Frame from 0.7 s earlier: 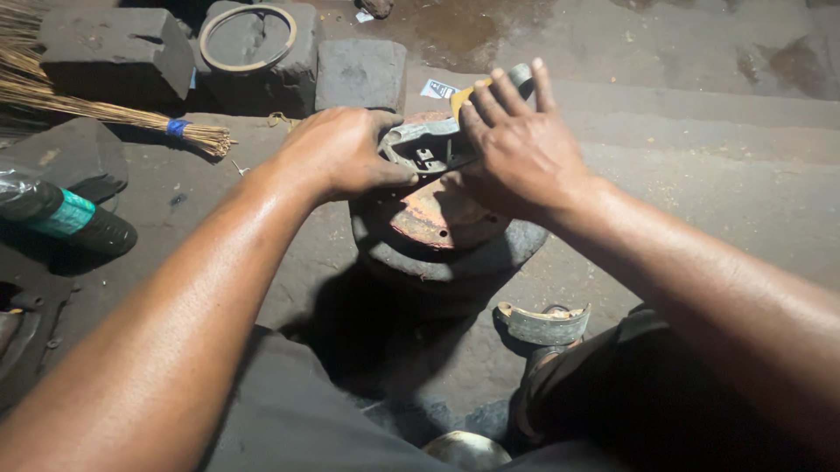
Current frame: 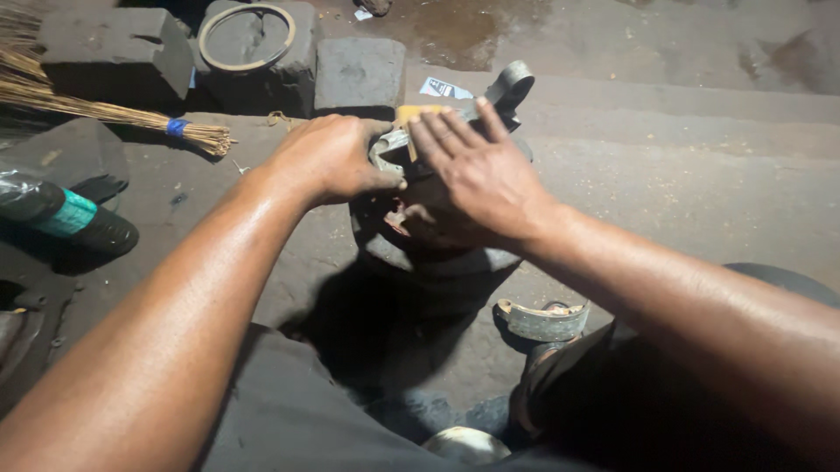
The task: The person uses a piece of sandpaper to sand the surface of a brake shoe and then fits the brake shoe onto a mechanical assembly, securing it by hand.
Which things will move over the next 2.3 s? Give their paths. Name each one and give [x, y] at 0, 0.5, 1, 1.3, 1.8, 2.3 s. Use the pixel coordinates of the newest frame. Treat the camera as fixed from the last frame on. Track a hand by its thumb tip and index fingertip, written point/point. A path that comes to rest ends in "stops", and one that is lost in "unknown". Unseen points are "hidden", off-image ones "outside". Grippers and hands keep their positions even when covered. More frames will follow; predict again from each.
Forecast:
yellow sandpaper piece: [420, 123] [452, 110] [456, 100] [416, 120] [410, 117] [423, 126]
right hand: [414, 205]/[423, 116] [427, 186]/[444, 112] [431, 187]/[453, 105] [397, 212]/[414, 114] [405, 209]/[415, 114] [439, 173]/[429, 115]

